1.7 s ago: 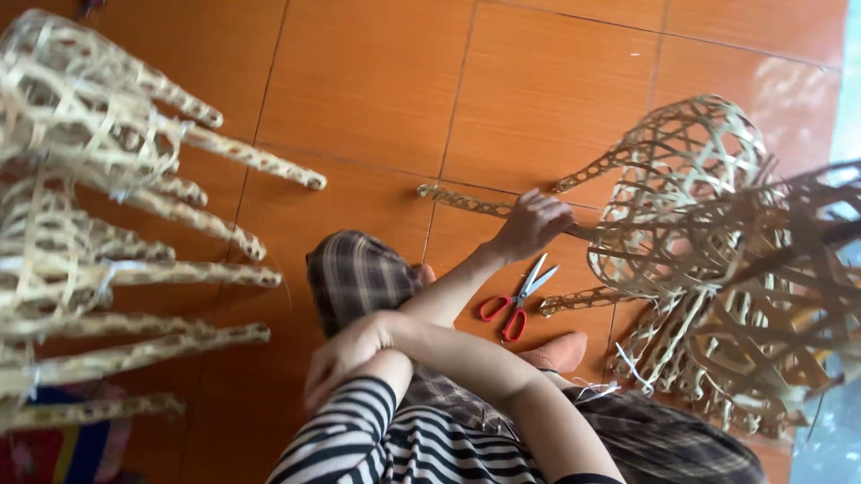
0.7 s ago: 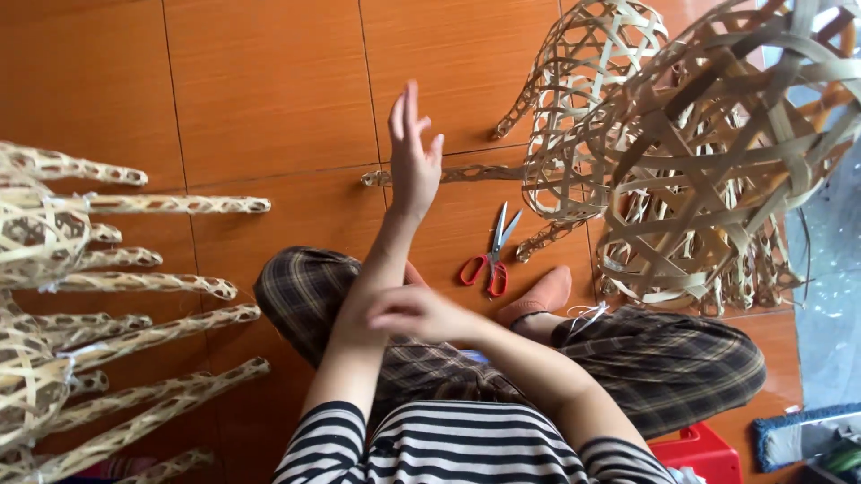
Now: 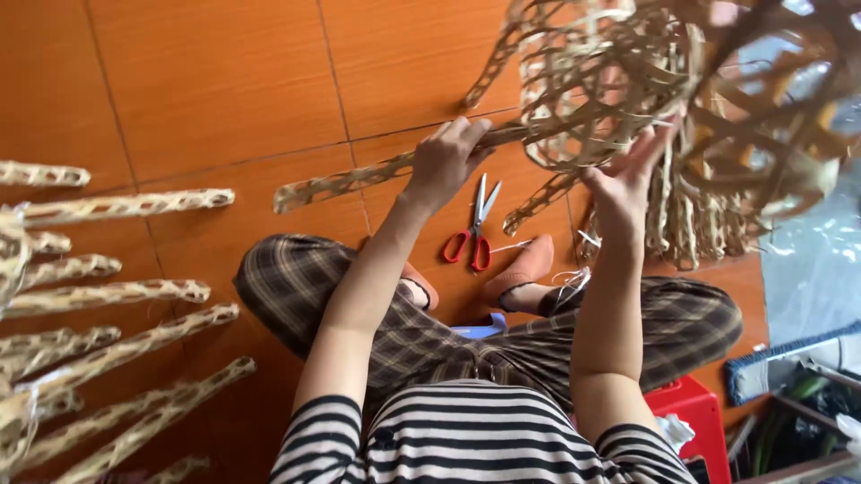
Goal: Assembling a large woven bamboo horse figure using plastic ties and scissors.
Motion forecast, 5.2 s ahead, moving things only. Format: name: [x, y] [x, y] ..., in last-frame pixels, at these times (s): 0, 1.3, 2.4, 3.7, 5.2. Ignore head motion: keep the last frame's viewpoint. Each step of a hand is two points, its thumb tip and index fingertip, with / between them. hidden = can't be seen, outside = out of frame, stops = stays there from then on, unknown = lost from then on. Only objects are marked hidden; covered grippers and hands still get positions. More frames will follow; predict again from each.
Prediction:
woven bamboo horse figure: [599, 87] [511, 88] [528, 127] [491, 61] [508, 80]
left hand: [493, 149]/[486, 126] [476, 141]/[475, 132] [409, 82]/[418, 111] [396, 70]/[422, 89] [411, 67]/[415, 103]
right hand: [582, 169]/[674, 125] [591, 172]/[597, 124] [506, 200]/[513, 175] [530, 66]/[555, 20] [509, 144]/[504, 132]

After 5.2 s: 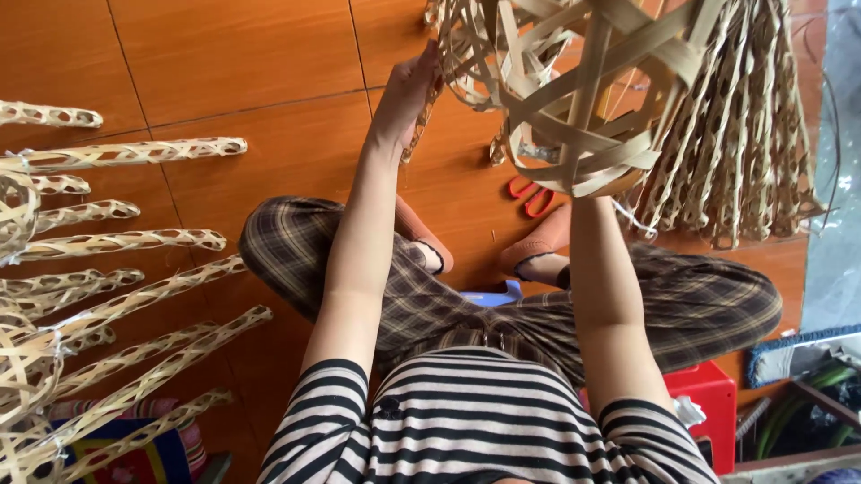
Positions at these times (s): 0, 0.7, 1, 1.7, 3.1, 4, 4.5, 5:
woven bamboo horse figure: [538, 67] [538, 73] [526, 43] [504, 14] [532, 82] outside outside [442, 4]
white plastic tie string: [630, 219] [630, 219] [630, 219] hidden hidden [597, 211] [558, 179] [508, 180]
left hand: [431, 44]/[435, 84] [432, 37]/[444, 78] [433, 47]/[435, 99] [418, 71]/[450, 108] [423, 44]/[456, 76] [412, 66]/[434, 54] [426, 96]/[448, 86] [442, 113]/[466, 97]
right hand: [537, 136]/[532, 120] [537, 152]/[529, 138] [546, 122]/[535, 107] outside [562, 59]/[562, 41] [569, 233]/[587, 228] [542, 183]/[541, 176] [477, 131]/[475, 125]

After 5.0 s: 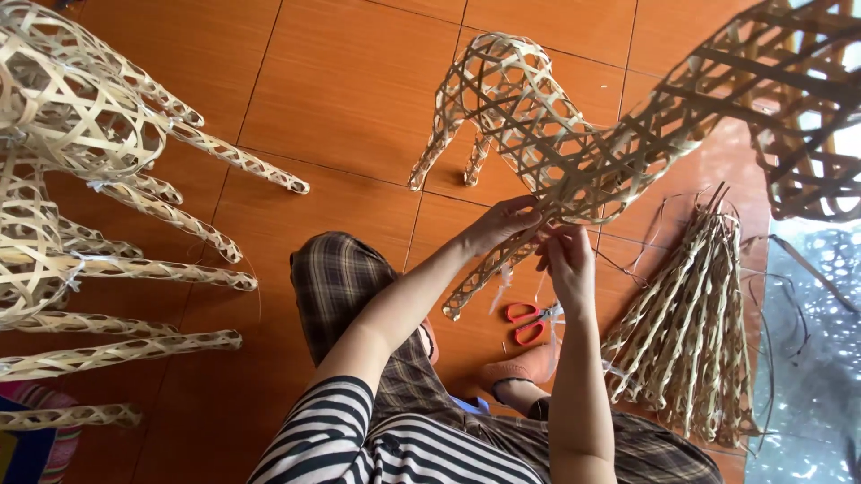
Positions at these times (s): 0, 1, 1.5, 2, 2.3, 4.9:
woven bamboo horse figure: [565, 148] [564, 128] [567, 114] [562, 116] [559, 116] [402, 81]
white plastic tie string: [549, 289] [679, 272] [681, 284] [692, 266] [688, 290] [590, 315]
left hand: [537, 215]/[553, 212] [566, 187]/[574, 187] [563, 185]/[570, 190] [562, 185]/[567, 189] [559, 184]/[565, 191] [481, 120]/[470, 95]
right hand: [552, 239]/[553, 234] [754, 334]/[778, 314] [782, 350]/[786, 341] [782, 348]/[791, 341] [729, 307]/[740, 306] unknown

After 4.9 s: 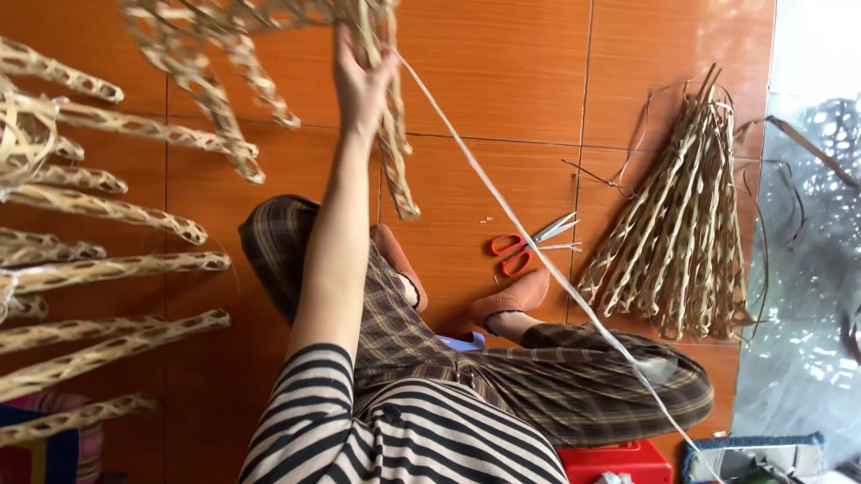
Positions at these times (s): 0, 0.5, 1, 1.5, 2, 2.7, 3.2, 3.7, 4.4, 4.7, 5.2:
woven bamboo horse figure: [282, 16] [285, 4] outside [432, 40] [452, 35] [483, 38] [505, 62] [498, 68] [488, 78] stops
white plastic tie string: [538, 253] [498, 228] [462, 205] [584, 308] [551, 287] [585, 278] [600, 296] [597, 292] [564, 273] [480, 192] [485, 189]

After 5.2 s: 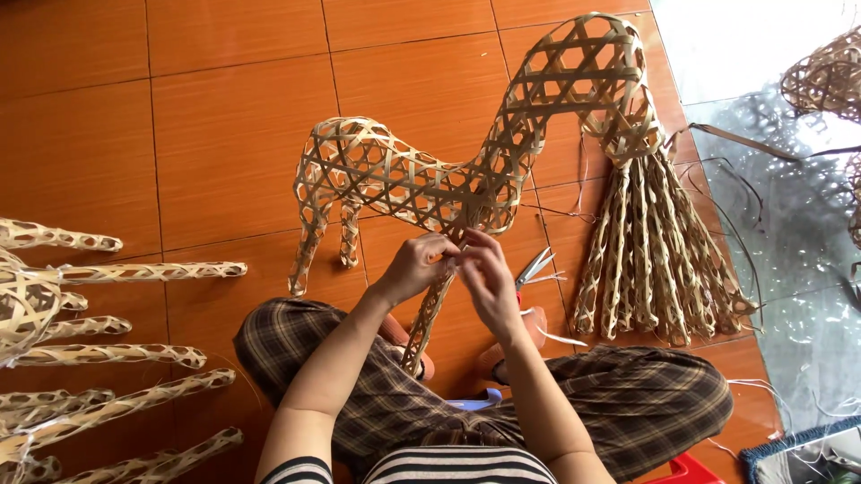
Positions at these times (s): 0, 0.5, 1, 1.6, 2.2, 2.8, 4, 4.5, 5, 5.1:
woven bamboo horse figure: [437, 188] [437, 188] [437, 188] [437, 188] [437, 188] [437, 188] [409, 190] stops
white plastic tie string: [460, 255] [449, 276] [458, 277] [442, 277] [449, 283] [448, 307] [490, 254] [492, 249] [491, 234] [492, 236]
left hand: [461, 264]/[459, 258] [455, 261]/[448, 261] [451, 252]/[447, 247] [421, 245]/[423, 251] [447, 247]/[442, 261] [435, 238]/[435, 244] [446, 254]/[447, 253] [439, 245]/[445, 243] [440, 242]/[447, 222] [444, 248]/[448, 214]
right hand: [460, 267]/[457, 258] [459, 268]/[460, 259] [459, 259]/[453, 241] [473, 258]/[475, 258] [476, 254]/[473, 260] [445, 259]/[450, 253] [496, 254]/[491, 231] [453, 254]/[453, 244] [447, 249]/[447, 239] [448, 249]/[449, 238]

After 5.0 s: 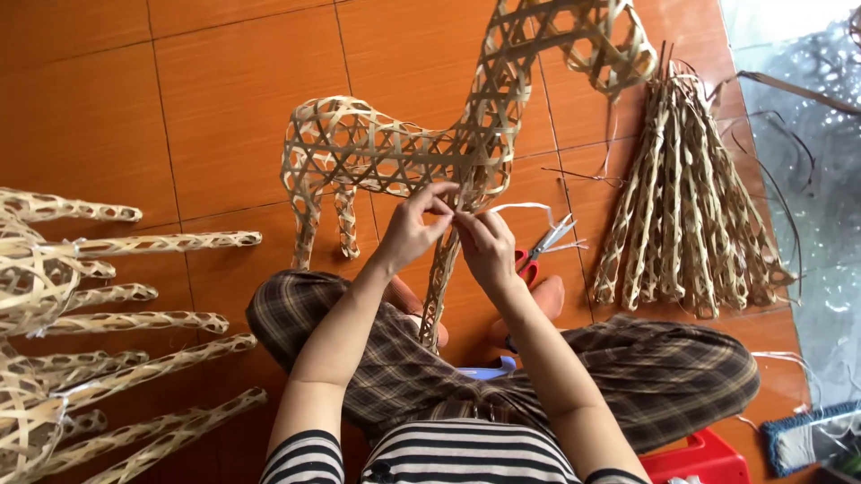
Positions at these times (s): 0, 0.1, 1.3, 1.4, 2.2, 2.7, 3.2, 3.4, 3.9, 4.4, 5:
white plastic tie string: [504, 207] [506, 210] [465, 263] [467, 262] [458, 226] [451, 242] [444, 239] [443, 238] [445, 236] [445, 234] [447, 252]
left hand: [451, 215]/[458, 194] [455, 222]/[460, 185] [451, 216]/[447, 216] [450, 217]/[447, 218] [445, 217]/[443, 221] [441, 226]/[437, 221] [437, 219]/[438, 221] [437, 222]/[438, 224] [440, 227]/[441, 224] [441, 215]/[439, 218] [448, 237]/[446, 237]
right hand: [457, 223]/[458, 212] [459, 222]/[460, 211] [464, 211]/[462, 215] [463, 212]/[461, 216] [457, 247]/[457, 253] [421, 290]/[423, 296] [421, 291]/[425, 300] [421, 290]/[423, 299] [425, 289]/[424, 298] [425, 290]/[424, 300] [497, 230]/[486, 241]

